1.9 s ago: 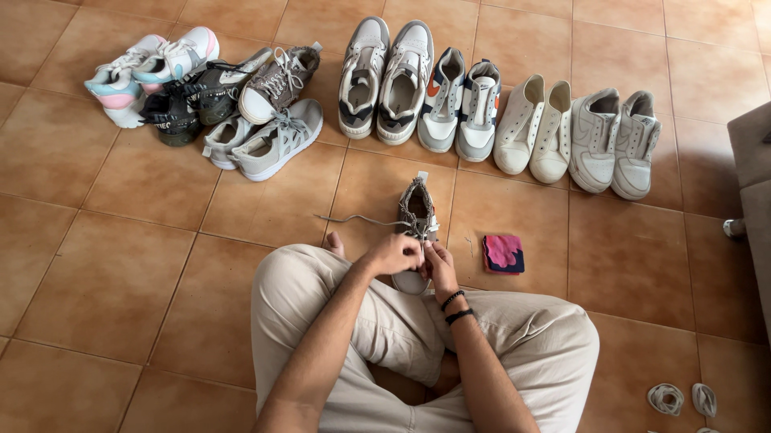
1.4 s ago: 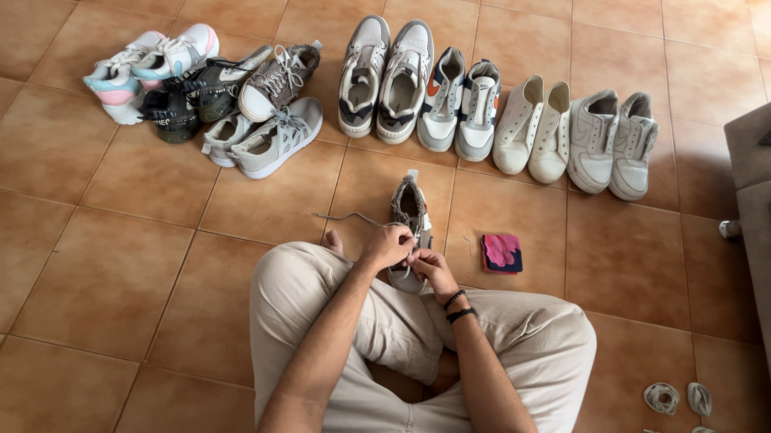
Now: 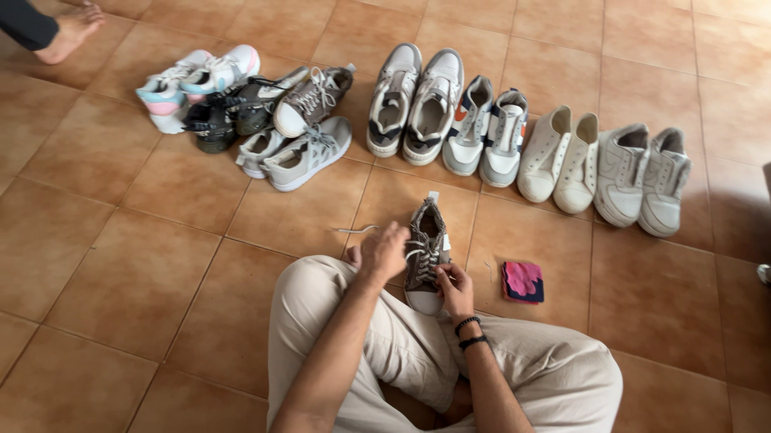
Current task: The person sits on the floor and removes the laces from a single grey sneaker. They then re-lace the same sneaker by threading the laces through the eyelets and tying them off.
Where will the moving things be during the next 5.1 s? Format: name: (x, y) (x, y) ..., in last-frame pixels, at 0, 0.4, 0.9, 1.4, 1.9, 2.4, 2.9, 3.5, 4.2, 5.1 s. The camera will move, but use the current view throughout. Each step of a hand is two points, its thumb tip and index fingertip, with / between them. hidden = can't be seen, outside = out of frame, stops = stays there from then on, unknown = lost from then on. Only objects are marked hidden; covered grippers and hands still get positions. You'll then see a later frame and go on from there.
light grey shoelace: (414, 248) (418, 255) (420, 254) (423, 257) (424, 258) (428, 254) (425, 254) (424, 253) (426, 254) (425, 262)
left hand: (397, 250)/(403, 237) (415, 251)/(424, 230) (414, 248)/(430, 232) (412, 249)/(423, 240) (416, 249)/(423, 244) (426, 249)/(422, 251) (433, 257)/(429, 262) (445, 287)/(442, 285) (446, 281)/(441, 284) (451, 320)/(447, 319)
right hand: (438, 270)/(435, 269) (438, 272)/(436, 271) (434, 272)/(433, 270) (430, 252)/(428, 243) (438, 261)/(437, 258) (446, 268)/(446, 267) (442, 272)/(442, 269) (445, 268)/(442, 269) (453, 268)/(444, 271) (441, 280)/(439, 275)

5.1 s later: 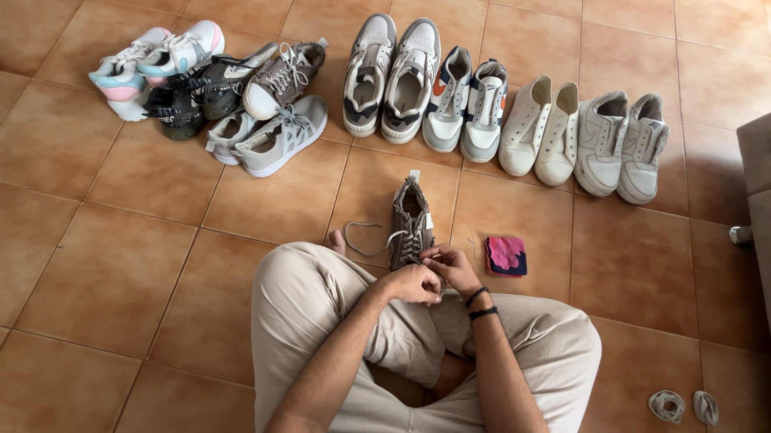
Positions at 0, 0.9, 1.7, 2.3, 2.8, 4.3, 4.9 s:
light grey shoelace: (410, 244) (427, 240) (428, 238) (415, 233) stops
left hand: (438, 301)/(434, 299) (442, 294)/(460, 284) (399, 231)/(399, 212) (409, 236)/(406, 230) (411, 235)/(407, 235) (415, 248)/(415, 248) (420, 247)/(416, 248)
right hand: (427, 261)/(424, 256) (471, 238)/(466, 228) (481, 239)/(499, 215) (425, 237)/(429, 220) (433, 249)/(428, 218) (423, 244)/(419, 245) (426, 240)/(420, 249)

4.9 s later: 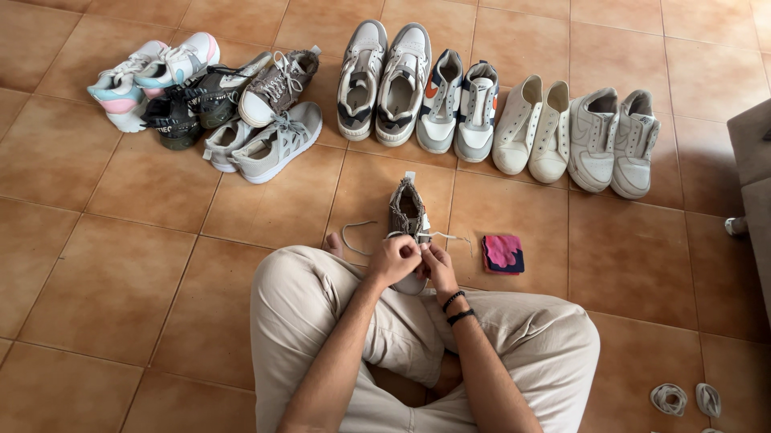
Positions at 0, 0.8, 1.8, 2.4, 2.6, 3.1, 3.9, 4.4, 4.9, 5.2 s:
light grey shoelace: (411, 239) (409, 239) (406, 245) (401, 240) (401, 239) (369, 249) (368, 247) (395, 252) (408, 250) (412, 250)
left hand: (417, 253)/(414, 254) (416, 251)/(417, 262) (413, 244)/(404, 252) (403, 251)/(395, 252) (400, 246)/(394, 248) (258, 194)/(253, 194) (391, 238)/(401, 226) (390, 237)/(396, 232) (411, 250)/(414, 245) (410, 249)/(412, 249)
right hand: (424, 246)/(418, 255) (422, 249)/(422, 258) (418, 254)/(415, 265) (402, 269)/(400, 271) (405, 260)/(403, 266) (415, 253)/(413, 250) (407, 249)/(408, 226) (412, 249)/(413, 244) (431, 265)/(423, 258) (438, 265)/(426, 254)

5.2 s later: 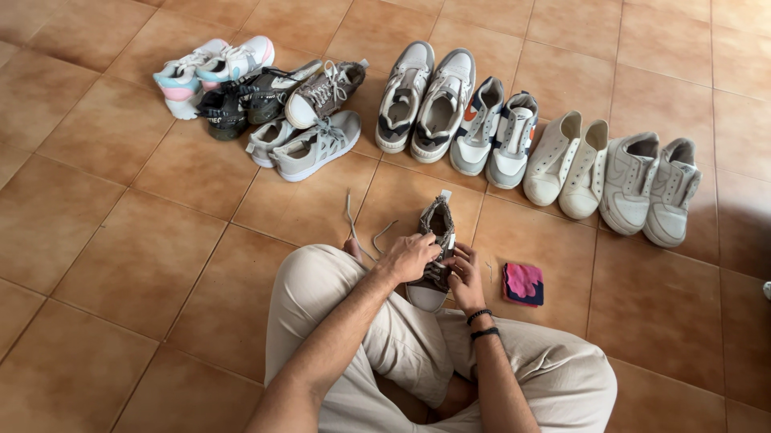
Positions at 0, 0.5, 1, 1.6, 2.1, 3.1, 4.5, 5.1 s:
grey-brown sneaker with white toe cap: (432, 253) (433, 249) (431, 249) (430, 249) (429, 249) (430, 250) (435, 239) (435, 237)
light grey shoelace: (430, 260) (421, 254) (435, 255) (431, 261) (428, 257) (447, 258) (437, 246) (438, 241)
left hand: (429, 257)/(431, 258) (440, 280)/(444, 280) (434, 253)/(430, 257) (438, 264)/(434, 266) (449, 269)/(437, 292) (419, 240)/(419, 232) (435, 241)/(438, 233) (336, 210)/(335, 202)
right hand: (453, 278)/(443, 266) (445, 272)/(442, 264) (453, 265)/(451, 268) (451, 263)/(444, 269) (457, 268)/(451, 270) (522, 266)/(548, 259) (448, 254)/(458, 235) (451, 251)/(458, 230)

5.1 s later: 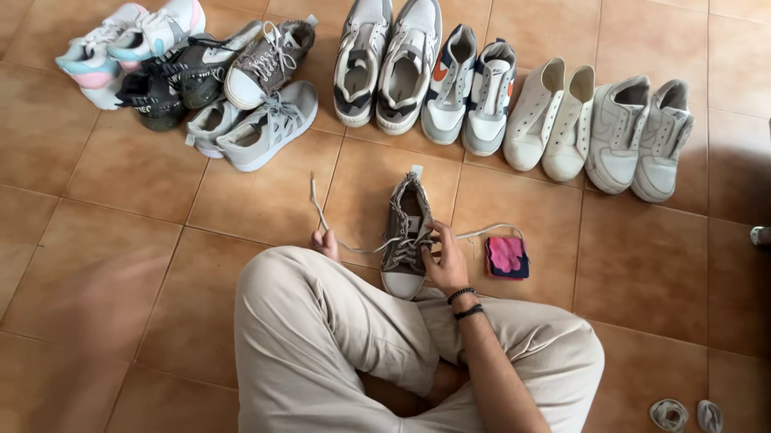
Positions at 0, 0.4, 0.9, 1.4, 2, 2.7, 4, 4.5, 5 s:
light grey shoelace: (406, 247) (415, 250) (414, 249) (407, 251) (401, 252) (402, 257) (391, 271) (360, 269) (389, 261)
left hand: (272, 249)/(269, 240) (406, 249)/(410, 238) (410, 249)/(407, 246) (404, 253)/(396, 253) (404, 250)/(396, 250) (400, 253)/(390, 255) (387, 267)/(381, 264) (307, 221)/(288, 199) (385, 236)/(396, 227)
right hand: (425, 248)/(430, 225) (425, 250)/(428, 229) (427, 250)/(428, 233) (425, 255)/(422, 245) (400, 270)/(398, 271) (405, 273)/(403, 276) (397, 285)/(394, 287) (402, 258)/(405, 234) (411, 254)/(402, 236)

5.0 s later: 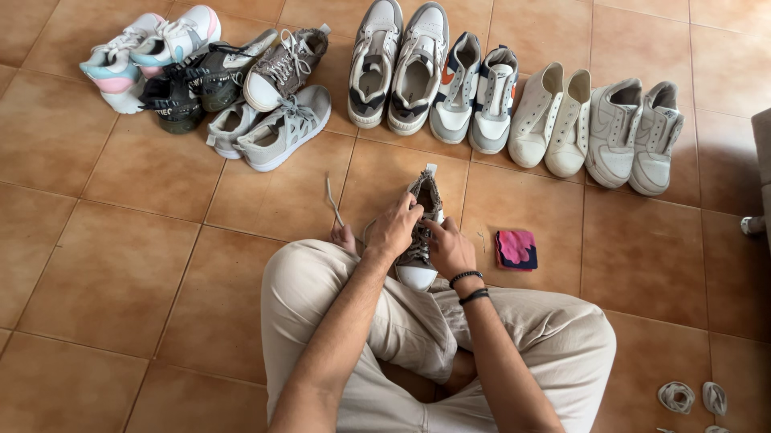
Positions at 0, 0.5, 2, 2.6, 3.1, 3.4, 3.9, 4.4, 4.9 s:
light grey shoelace: (414, 243) (415, 239) (416, 243) (420, 243) (426, 249) (425, 248) (442, 240) (426, 242) (425, 242)
left hand: (406, 223)/(417, 214) (406, 223)/(409, 203) (426, 250)/(428, 255) (439, 274)/(442, 271) (441, 264)/(439, 270) (460, 292)/(455, 292) (390, 231)/(392, 223) (414, 251)/(418, 237) (417, 240)/(415, 239)
right hand: (431, 240)/(423, 223) (433, 255)/(429, 251) (442, 265)/(439, 266) (443, 253)/(440, 258) (449, 252)/(443, 263) (447, 259)/(443, 263) (528, 248)/(547, 230) (432, 235)/(443, 211) (437, 238)/(442, 212)

